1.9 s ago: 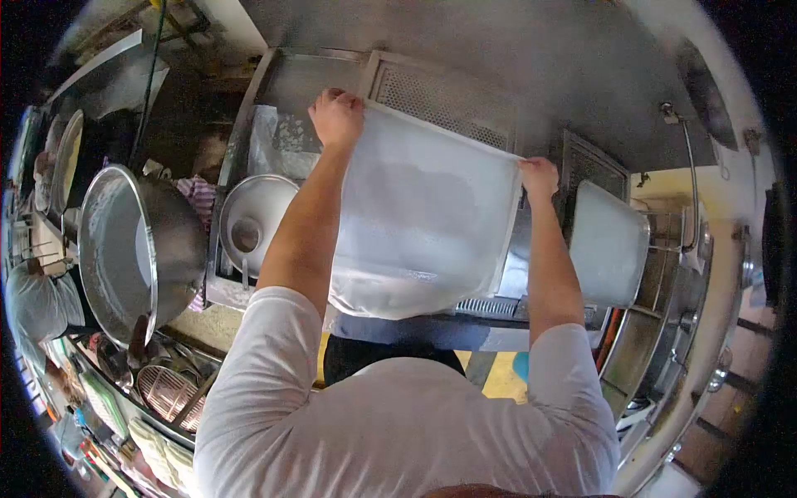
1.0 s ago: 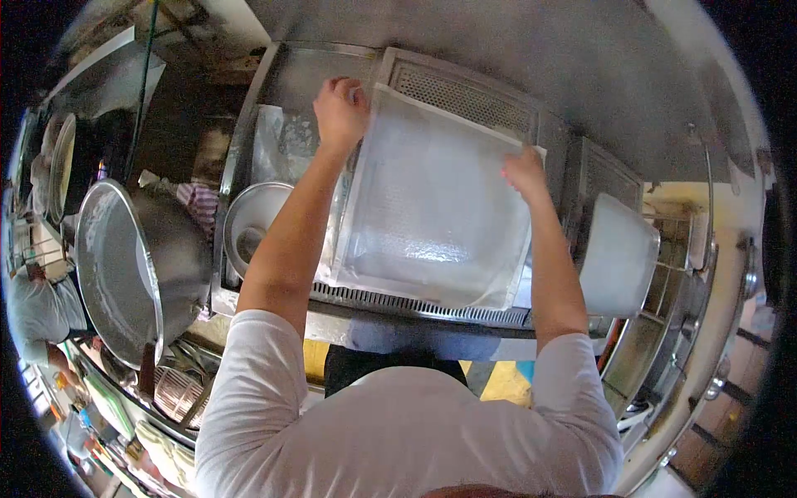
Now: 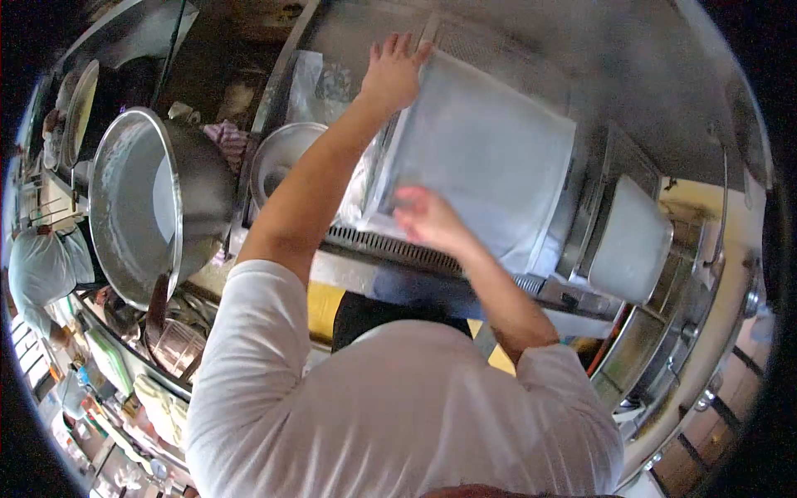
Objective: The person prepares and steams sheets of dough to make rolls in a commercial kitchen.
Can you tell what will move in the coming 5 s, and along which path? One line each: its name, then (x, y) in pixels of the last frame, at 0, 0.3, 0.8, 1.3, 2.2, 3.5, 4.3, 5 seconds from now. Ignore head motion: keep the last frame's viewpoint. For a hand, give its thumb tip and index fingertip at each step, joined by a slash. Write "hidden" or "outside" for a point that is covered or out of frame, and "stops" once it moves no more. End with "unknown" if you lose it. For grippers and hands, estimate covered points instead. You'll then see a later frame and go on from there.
long ladle with wooden handle: (162, 280) (162, 280) (162, 280) (162, 280) (162, 280) (162, 280) (162, 280) (124, 256)
left hand: (410, 71)/(427, 47) (397, 228)/(406, 205) (395, 221)/(408, 200) (415, 254)/(420, 240) (360, 286)/(364, 271) (395, 306)/(399, 291) (315, 340)/(310, 339) (151, 311)/(148, 299)
right hand: (398, 213)/(395, 198) (434, 222)/(431, 213) (589, 255)/(590, 247) (591, 152)/(599, 143) (530, 247)/(566, 223) (597, 256)/(600, 248) (355, 299)/(347, 266) (127, 273)/(128, 249)

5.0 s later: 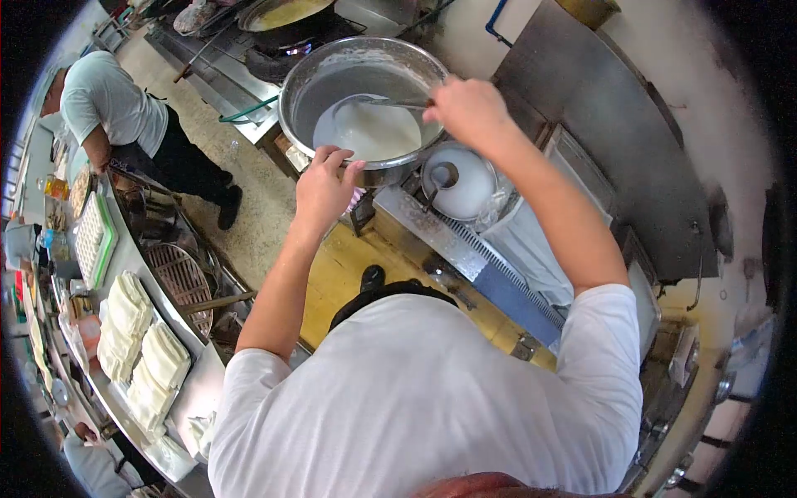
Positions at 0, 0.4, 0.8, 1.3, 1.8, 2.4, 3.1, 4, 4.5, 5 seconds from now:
long ladle with wooden handle: (405, 105) (440, 130) (412, 138) (423, 139) (436, 126) (435, 121) (418, 134) (468, 145) (419, 85) (358, 55)
small metal dipper cup: (443, 176) (443, 176) (443, 176) (443, 176) (443, 176) (443, 176) (443, 176) (443, 176) (443, 177) (471, 156)
left hand: (361, 163)/(350, 157) (361, 163)/(351, 157) (362, 161)/(357, 156) (358, 160)/(352, 154) (359, 161)/(351, 157) (360, 163)/(352, 157) (359, 162)/(351, 157) (494, 159)/(504, 159) (434, 82)/(445, 79) (369, 45)/(367, 39)
right hand: (430, 112)/(445, 103) (478, 134)/(475, 136) (439, 163)/(440, 157) (460, 150)/(458, 147) (468, 137)/(474, 138) (469, 141)/(469, 141) (453, 150)/(467, 165) (542, 203)/(523, 177) (437, 193)/(444, 194) (463, 171)/(458, 172)

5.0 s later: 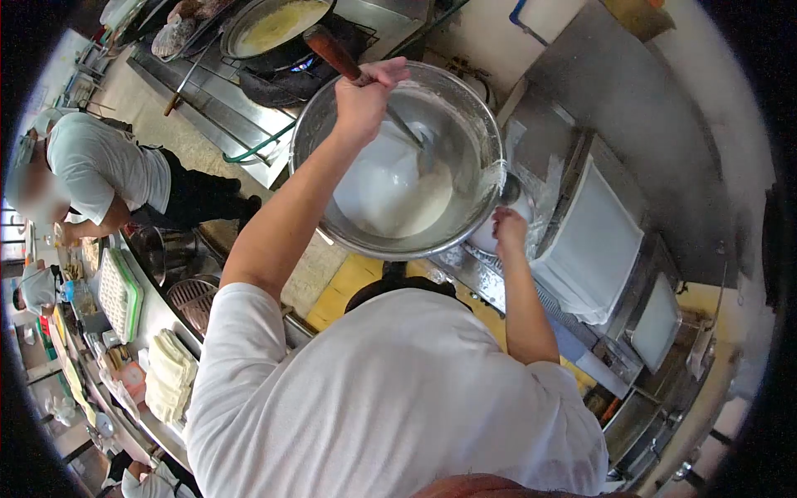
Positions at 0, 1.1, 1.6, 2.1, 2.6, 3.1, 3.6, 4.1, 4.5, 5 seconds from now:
long ladle with wooden handle: (377, 100) (285, 185) (282, 182) (296, 180) (308, 168) stops
small metal dipper cup: (508, 189) (383, 141) (393, 166) (442, 154) (601, 223) (619, 255) (610, 259) (611, 272) (633, 248) (651, 251)
left hand: (391, 86)/(388, 83) (296, 171)/(291, 178) (289, 167)/(284, 173) (295, 167)/(287, 148) (268, 222)/(267, 217) (566, 284)/(568, 276) (581, 296)/(582, 291) (556, 282)/(558, 277) (552, 277)/(553, 273) (581, 281)/(577, 253)
right hand: (501, 209)/(495, 209) (401, 148)/(405, 152) (424, 169)/(424, 167) (479, 171)/(482, 176) (612, 246)/(609, 253) (614, 269)/(613, 275) (603, 276)/(602, 282) (606, 289)/(606, 286) (624, 264)/(623, 261) (638, 280)/(643, 266)

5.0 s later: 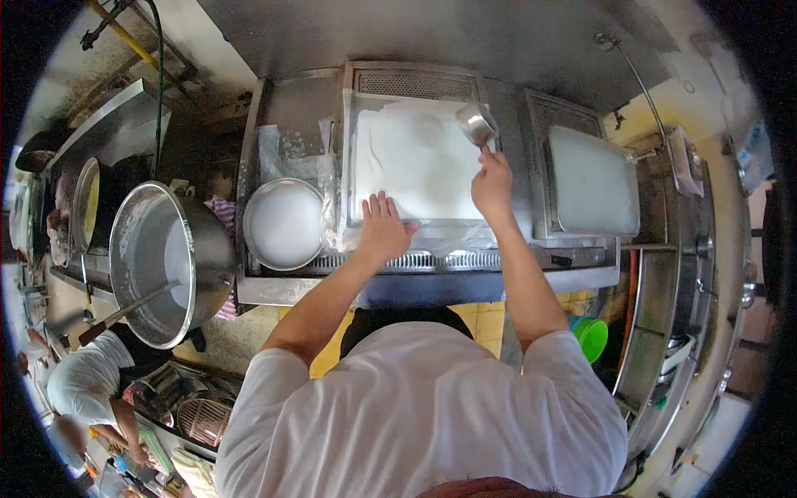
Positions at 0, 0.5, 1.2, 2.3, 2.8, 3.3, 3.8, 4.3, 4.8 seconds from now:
small metal dipper cup: (476, 123) (496, 165) (438, 174) (280, 241) stops
steel steamer lid with rag-wrapped handle: hidden hidden hidden outside (298, 492) (277, 489) (356, 315) (445, 153) (438, 138)
left hand: (411, 223)/(388, 198) (408, 149)/(379, 131) (296, 257)/(294, 251) outside outside outside (334, 336)/(309, 351) (436, 112)/(418, 93) (440, 114)/(422, 99)
right hand: (486, 168)/(481, 147) (505, 214)/(501, 184) (463, 216)/(452, 196) (273, 331)/(270, 327) (286, 356)/(281, 346) (387, 310)/(381, 298) (533, 284)/(530, 276) (552, 314)/(551, 308) (533, 277)/(532, 271)

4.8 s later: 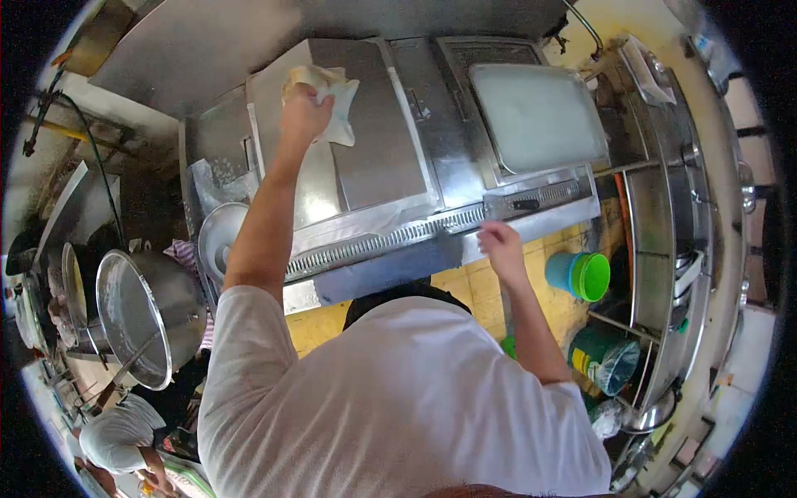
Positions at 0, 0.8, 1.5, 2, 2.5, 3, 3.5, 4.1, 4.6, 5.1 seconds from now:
steel steamer lid with rag-wrapped handle: (334, 122) (319, 132) (324, 124) stops
white steaming cloth: (426, 483) (426, 483) (426, 483) (426, 483) (426, 483) (426, 483) (426, 483) (431, 464) (431, 475) (427, 472)
left hand: (328, 98)/(309, 90) (307, 263)/(300, 257) (235, 188)/(232, 188) (243, 283)/(238, 280) (210, 402)/(199, 398) outside outside (462, 458)/(463, 461) (455, 495)/(455, 494) (465, 478)/(467, 476)
right hand: (483, 233)/(481, 227) (306, 103)/(320, 79) (335, 422)/(320, 407) (472, 481)/(462, 480) (569, 469)/outside outside outside (442, 470)/(439, 471) (424, 485)/(423, 490) (393, 489)/(395, 489)

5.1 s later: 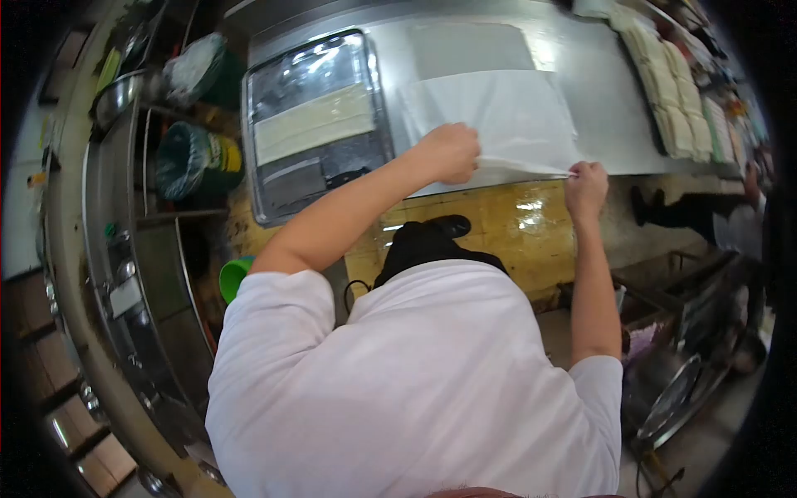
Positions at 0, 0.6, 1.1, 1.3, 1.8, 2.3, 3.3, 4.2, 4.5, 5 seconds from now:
white steaming cloth: (496, 122) (514, 195) (539, 257) (527, 308) (428, 358) (389, 484) (369, 471) (383, 491) outside outside
left hand: (470, 165)/(463, 159) (495, 298)/(490, 290) (500, 311)/(500, 307) (503, 280)/(513, 286) (428, 429)/(419, 426) outside (382, 465)/(385, 464) outside outside outside
right hand: (577, 173)/(575, 169) (593, 283)/(591, 280) (577, 372)/(579, 370) (501, 387)/(504, 384) (424, 399)/(454, 411) (326, 480)/(327, 478) (344, 464)/(350, 469) (349, 491)/(350, 489) (360, 494)/(363, 492) (352, 485)/(356, 485)

